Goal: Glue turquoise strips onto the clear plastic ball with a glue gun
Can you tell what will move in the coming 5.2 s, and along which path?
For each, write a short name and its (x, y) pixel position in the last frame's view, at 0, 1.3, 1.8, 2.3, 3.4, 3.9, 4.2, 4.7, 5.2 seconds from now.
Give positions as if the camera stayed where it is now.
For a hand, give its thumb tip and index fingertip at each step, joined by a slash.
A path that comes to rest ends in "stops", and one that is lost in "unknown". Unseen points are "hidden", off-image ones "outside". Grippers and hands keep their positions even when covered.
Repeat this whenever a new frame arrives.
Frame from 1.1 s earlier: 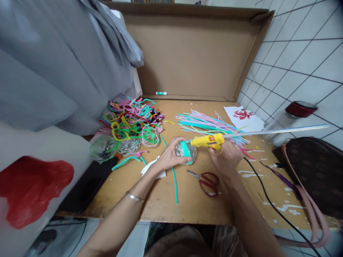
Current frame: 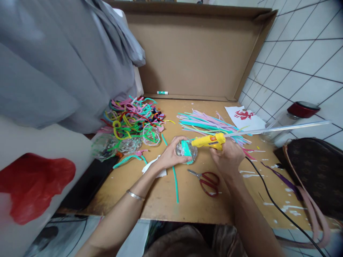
right hand: (216, 145)/(217, 147) (218, 145)/(219, 147) (219, 145)/(218, 146) (217, 146)/(218, 147) (212, 141)/(219, 140) (218, 144)/(220, 141) (219, 145)/(220, 140) (219, 146)/(217, 142) (202, 144)/(198, 144)

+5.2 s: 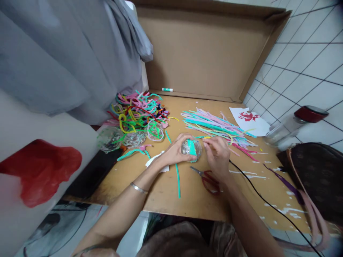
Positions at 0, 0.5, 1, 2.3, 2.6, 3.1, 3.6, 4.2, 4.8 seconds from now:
right hand: (207, 142)/(202, 142) (199, 146)/(196, 147) (199, 145)/(196, 146) (202, 149)/(195, 147) (201, 150)/(195, 148) (201, 149)/(195, 147) (202, 149)/(194, 147) (203, 145)/(201, 146) (204, 149)/(193, 142)

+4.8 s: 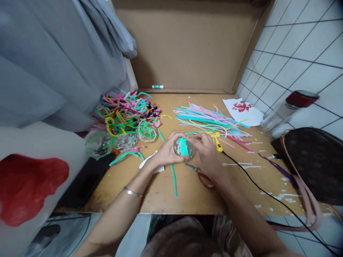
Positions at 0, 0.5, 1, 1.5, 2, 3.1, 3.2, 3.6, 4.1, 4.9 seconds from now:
yellow hot glue gun: (214, 136) (214, 136) (214, 136) (210, 137) (210, 129) (207, 131) stops
right hand: (197, 145)/(186, 139) (202, 141)/(193, 135) (214, 131)/(214, 139) (209, 140)/(217, 139) (212, 136)/(217, 134) (212, 138)/(213, 136) (211, 138)/(213, 136) (212, 138)/(214, 137) stops

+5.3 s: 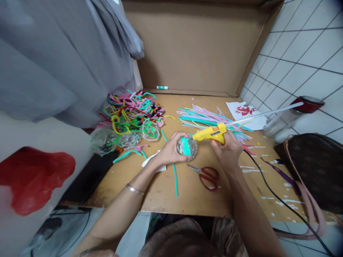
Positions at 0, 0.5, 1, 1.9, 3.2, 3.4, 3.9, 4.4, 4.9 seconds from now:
yellow hot glue gun: (212, 133) (214, 133) (212, 133) (213, 133) (214, 132) (212, 133) (213, 132) (214, 132) (222, 129)
right hand: (215, 139)/(217, 140) (216, 139)/(219, 142) (215, 139)/(218, 141) (215, 139)/(217, 139) (216, 138)/(219, 140) (214, 139)/(217, 141) (214, 139)/(218, 140) (214, 139)/(218, 141) (218, 135)/(223, 137)

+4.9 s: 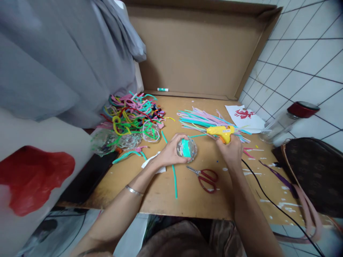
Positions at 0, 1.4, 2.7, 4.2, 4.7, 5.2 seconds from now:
clear plastic ball with turquoise strips: (186, 149) (182, 143) (185, 148) stops
yellow hot glue gun: (222, 132) (218, 143) stops
long turquoise pipe cleaner: (174, 167) (174, 167) (241, 173) (200, 195) (200, 196) (206, 194)
left hand: (189, 160)/(188, 140) (186, 152)/(182, 133) (188, 157)/(186, 138) (187, 158)/(189, 141) stops
right hand: (217, 138)/(222, 139) (188, 184)/(177, 182) (197, 147)/(192, 144) (194, 151)/(188, 152) stops

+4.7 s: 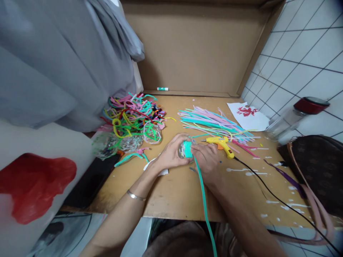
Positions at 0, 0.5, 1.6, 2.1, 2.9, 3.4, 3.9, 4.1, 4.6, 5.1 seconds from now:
long turquoise pipe cleaner: (204, 200) (210, 198) (218, 198) (217, 198) (223, 196) (232, 192) (221, 196) (221, 195) (210, 189) (219, 194)
left hand: (190, 160)/(191, 143) (191, 160)/(192, 142) (191, 160)/(192, 142) (193, 167)/(192, 142) (191, 162)/(193, 140) (190, 163)/(192, 140) (190, 163)/(193, 140) (189, 164)/(193, 140) (189, 162)/(191, 139) (185, 144)/(189, 141)
right hand: (195, 153)/(189, 154) (195, 153)/(189, 155) (197, 152)/(190, 154) (195, 153)/(190, 153) (195, 151)/(190, 151) (193, 150)/(189, 149) (195, 150)/(189, 149) (194, 151)/(189, 149) (194, 149)/(188, 146) (191, 150)/(186, 147)

